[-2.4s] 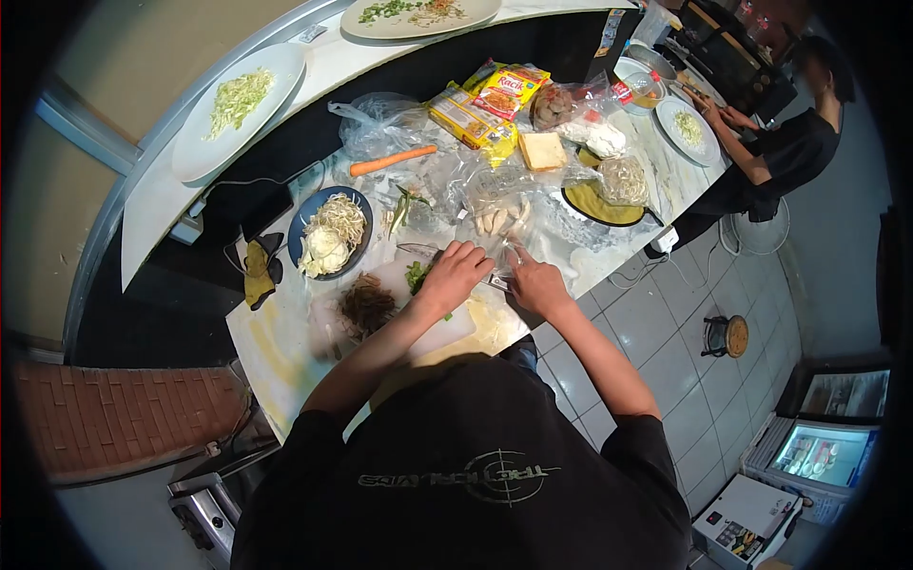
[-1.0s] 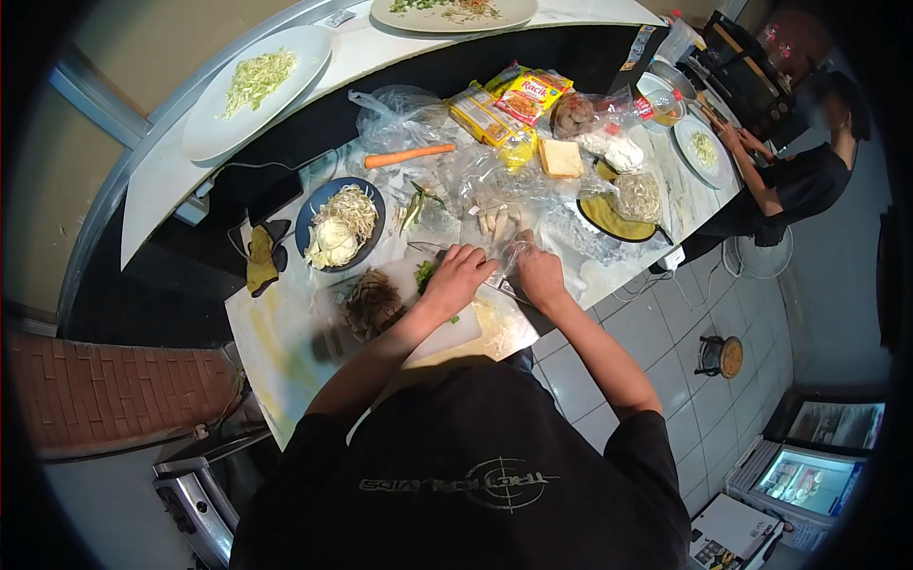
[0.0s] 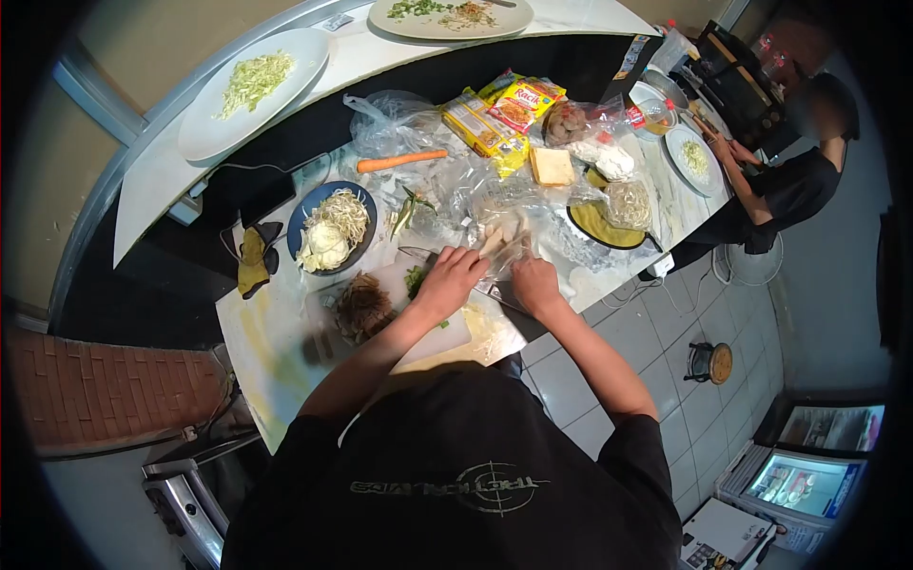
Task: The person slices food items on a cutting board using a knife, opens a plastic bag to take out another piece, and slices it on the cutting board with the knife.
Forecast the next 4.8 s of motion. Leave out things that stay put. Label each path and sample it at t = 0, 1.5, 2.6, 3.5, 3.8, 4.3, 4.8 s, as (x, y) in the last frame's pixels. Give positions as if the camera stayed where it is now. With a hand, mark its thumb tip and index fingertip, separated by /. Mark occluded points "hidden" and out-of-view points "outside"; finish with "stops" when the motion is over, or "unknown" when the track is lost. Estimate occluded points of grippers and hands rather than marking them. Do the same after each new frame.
clear plastic bag of pale food sticks: (501, 242) (496, 240) (511, 250) (501, 250) (495, 252) (491, 264) (499, 260)
pale food stick: hidden hidden hidden (527, 256) (521, 260) (520, 266) (337, 347)
left hand: (475, 272)/(482, 264) (473, 271)/(477, 264) (462, 262)/(475, 249) (449, 259)/(463, 247) (447, 252)/(453, 243) (429, 282)/(424, 253) (337, 361)/(329, 345)
right hand: (520, 270)/(516, 262) (516, 271)/(501, 252) (494, 290)/(500, 269) (525, 258)/(523, 253) (527, 261)/(531, 253) (511, 269)/(517, 254) (343, 346)/(345, 332)

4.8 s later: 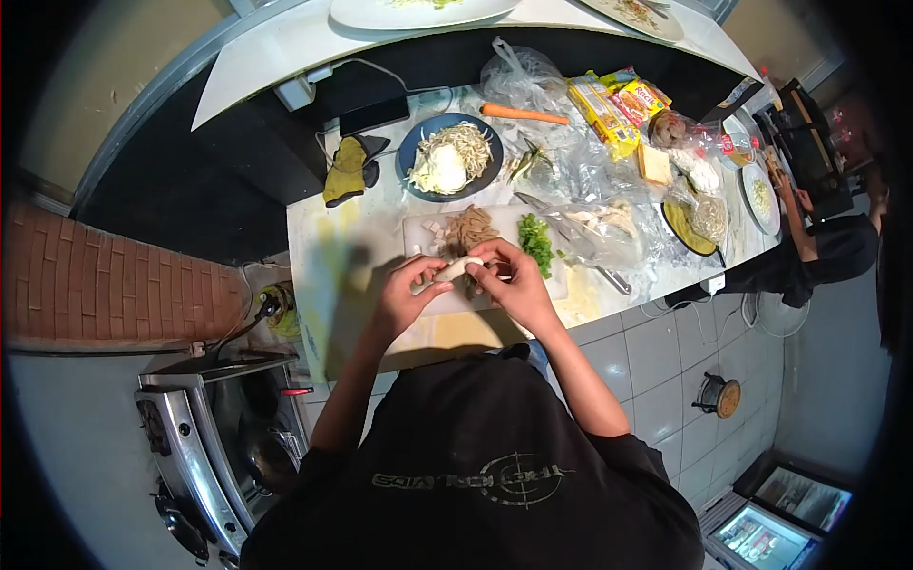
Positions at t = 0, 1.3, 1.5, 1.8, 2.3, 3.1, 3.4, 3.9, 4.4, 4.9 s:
long kitchen knife: (576, 241) (576, 252) (569, 302) (473, 307) (449, 310) (448, 307) (447, 303) (449, 309) (465, 320) (470, 322)
pale food stick: (458, 268) (426, 286) (422, 290) (419, 292) (415, 293) (417, 291) (416, 290) (413, 288) (415, 289) (424, 294)
left hand: (449, 284)/(443, 266) (421, 296)/(416, 282) (419, 300)/(413, 287) (417, 296)/(412, 287) (416, 295)/(412, 284) (416, 295)/(413, 284) (416, 294)/(412, 285) (413, 293)/(409, 282) (420, 297)/(411, 277) (434, 302)/(431, 291)
right hand: (472, 267)/(475, 253) (605, 291)/(607, 281) (585, 340)/(589, 339) (506, 357)/(507, 364) (472, 357)/(479, 365) (467, 356)/(478, 361) (467, 352)/(479, 354) (473, 360)/(485, 362) (482, 371)/(491, 379) (487, 376)/(496, 385)

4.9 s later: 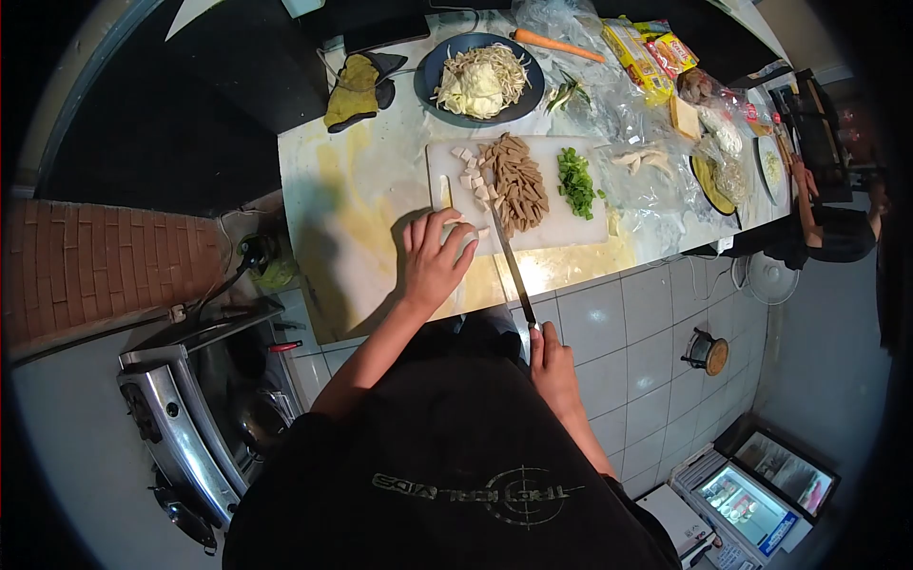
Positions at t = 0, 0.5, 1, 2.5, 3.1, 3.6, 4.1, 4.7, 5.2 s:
long kitchen knife: (512, 265) (505, 271) (507, 270) (493, 262) (495, 267) (495, 274) (491, 271) (489, 260) (518, 271)
left hand: (469, 241)/(468, 228) (477, 241)/(479, 231) (477, 234)/(476, 224) (458, 220)/(453, 207) (457, 239)/(455, 207) (452, 240)/(449, 211) (447, 231)/(440, 212) (450, 240)/(442, 216) (476, 242)/(474, 228)
right hand: (532, 328)/(539, 337) (526, 329)/(533, 338) (531, 332)/(539, 341) (518, 318)/(522, 331) (520, 330)/(524, 338) (519, 333)/(524, 340) (514, 331)/(524, 335) (515, 315)/(524, 320) (537, 333)/(542, 341)

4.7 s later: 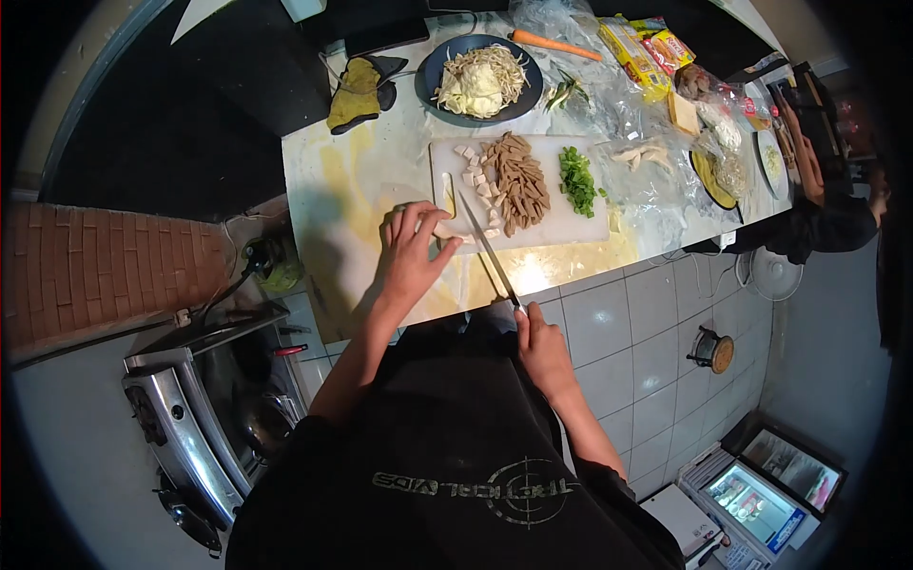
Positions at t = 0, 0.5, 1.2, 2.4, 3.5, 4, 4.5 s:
long kitchen knife: (492, 256) (521, 267) (504, 256) (493, 250) (494, 246) (498, 250) (504, 248)
pale food stick: (449, 234) (472, 230) (455, 230) (460, 232) (463, 227) (465, 228) (472, 230)
left hand: (453, 238)/(444, 214) (479, 239)/(476, 225) (468, 232)/(460, 214) (472, 230)/(469, 222) (479, 232)/(472, 210) (481, 233)/(476, 216) (481, 234)/(478, 217)
right hand: (518, 311)/(528, 316) (541, 328)/(547, 337) (529, 311)/(536, 321) (513, 303)/(522, 310) (515, 306)/(525, 311) (520, 306)/(526, 316) (531, 302)/(535, 311)

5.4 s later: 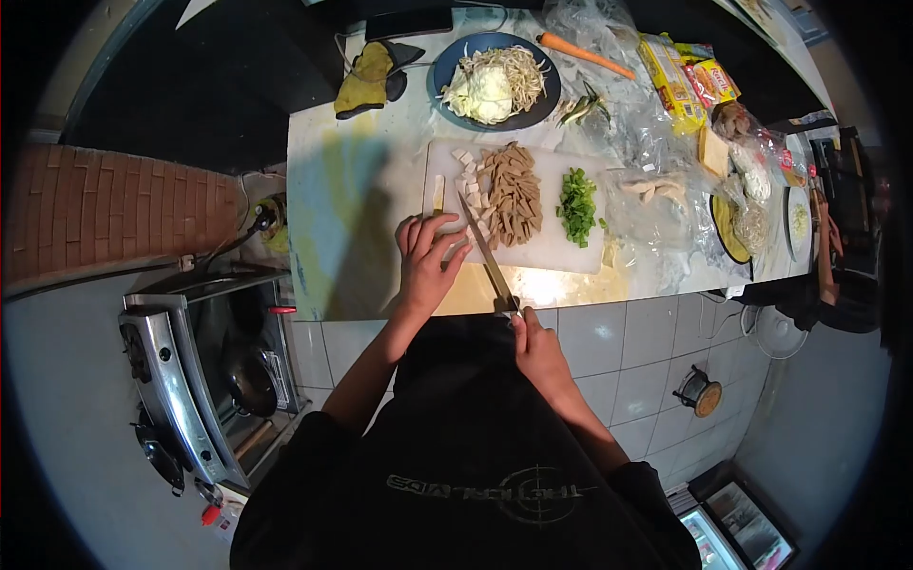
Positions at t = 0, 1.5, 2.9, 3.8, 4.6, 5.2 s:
long kitchen knife: (489, 258) (484, 256) (471, 262) (479, 261) (462, 250) (462, 250)
pale food stick: (452, 244) (448, 237) (428, 235) (442, 230) stops
left hand: (466, 245)/(463, 230) (464, 244)/(460, 231) (424, 239)/(407, 218) (440, 245)/(428, 218) (447, 245)/(432, 207) (446, 248)/(432, 215)
right hand: (515, 315)/(522, 318) (504, 314)/(516, 318) (502, 317)/(511, 320) (504, 320)/(512, 323) (485, 306)/(494, 312) (486, 306)/(495, 313)

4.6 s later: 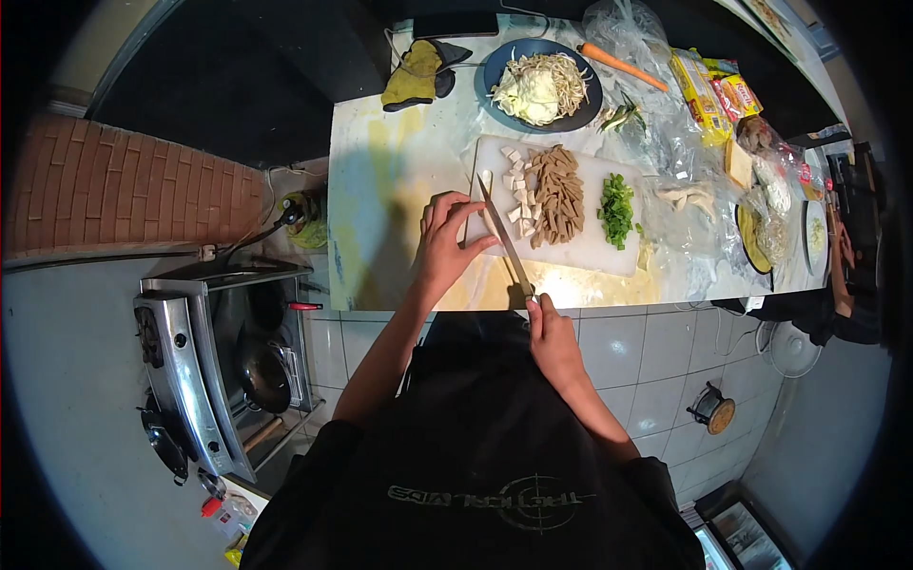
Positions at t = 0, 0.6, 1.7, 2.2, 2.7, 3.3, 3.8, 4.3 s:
left hand: (492, 239)/(480, 201) (492, 242)/(480, 208) (494, 243)/(479, 210) (498, 243)/(485, 209) (497, 242)/(485, 209) (498, 240)/(482, 207) (537, 167)/(534, 141) (564, 193)/(565, 162)

